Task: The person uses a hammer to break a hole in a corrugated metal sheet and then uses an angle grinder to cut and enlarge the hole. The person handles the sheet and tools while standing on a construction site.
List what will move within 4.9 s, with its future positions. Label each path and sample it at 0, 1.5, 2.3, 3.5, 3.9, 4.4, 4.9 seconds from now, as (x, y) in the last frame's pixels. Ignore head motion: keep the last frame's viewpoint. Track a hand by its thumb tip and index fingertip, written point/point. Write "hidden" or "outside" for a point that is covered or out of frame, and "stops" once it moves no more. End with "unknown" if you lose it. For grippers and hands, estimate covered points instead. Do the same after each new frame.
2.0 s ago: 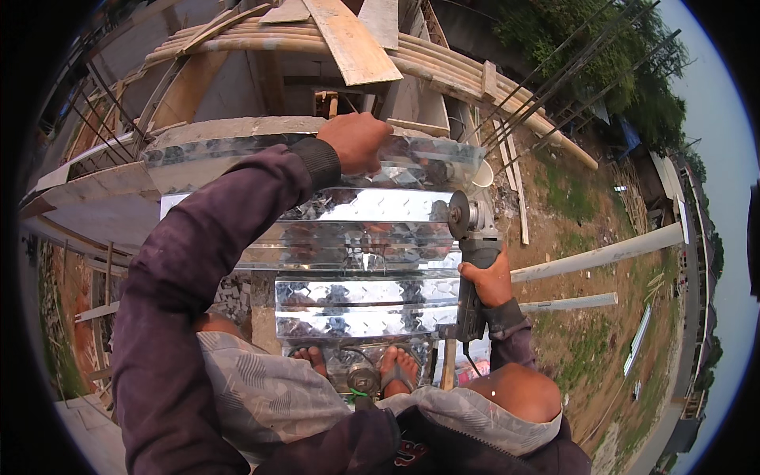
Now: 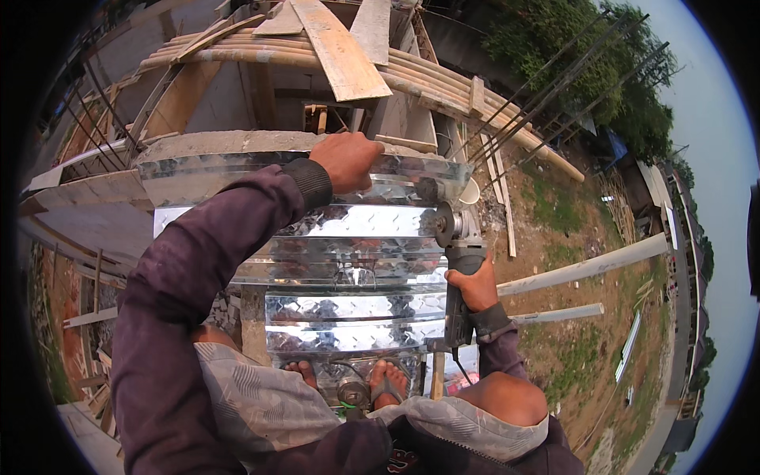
angle grinder: (463, 266) (469, 258) (469, 252) (474, 244) (476, 239) (478, 236) (480, 233)
right hand: (450, 271)/(471, 247) (455, 265)/(476, 240) (457, 258)/(477, 234) (460, 251)/(481, 227) (462, 246)/(484, 222) (464, 242)/(485, 219) (465, 239)/(486, 215)

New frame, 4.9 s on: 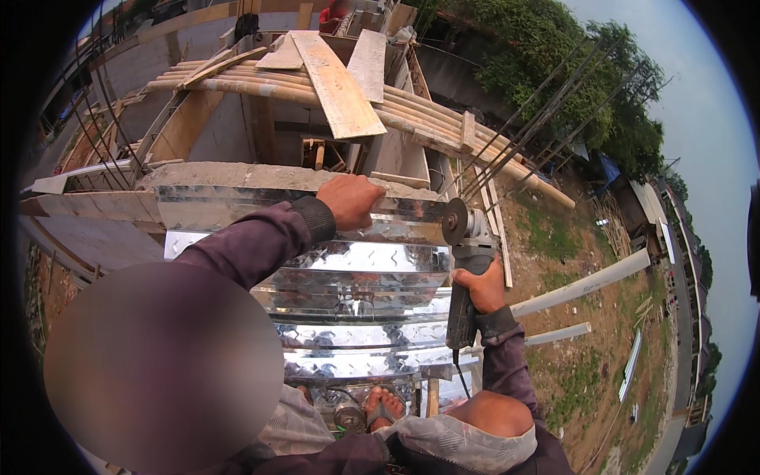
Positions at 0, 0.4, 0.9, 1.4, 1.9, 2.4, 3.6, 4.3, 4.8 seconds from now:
corrugated metal sheet with hole: (321, 254) (320, 254) (320, 254) (320, 253) (325, 253) (336, 251) (278, 256) (291, 272) (291, 268)
angle grinder: (469, 266) (469, 265) (472, 263) (480, 263) (462, 288) (486, 298) (456, 294) (458, 263) (424, 324)
left hand: (364, 223)/(370, 199) (364, 222)/(370, 200) (365, 223)/(371, 200) (366, 223)/(371, 199) (362, 221)/(364, 195) (342, 212)/(361, 186) (313, 305)/(313, 300) (325, 329)/(322, 297) (329, 329)/(325, 294)
right hand: (455, 272)/(475, 249) (457, 270)/(475, 247) (458, 268)/(477, 246) (467, 271)/(485, 248) (450, 293)/(468, 270) (475, 304)/(488, 286) (450, 302)/(456, 284) (450, 273)/(456, 255) (415, 326)/(418, 312)

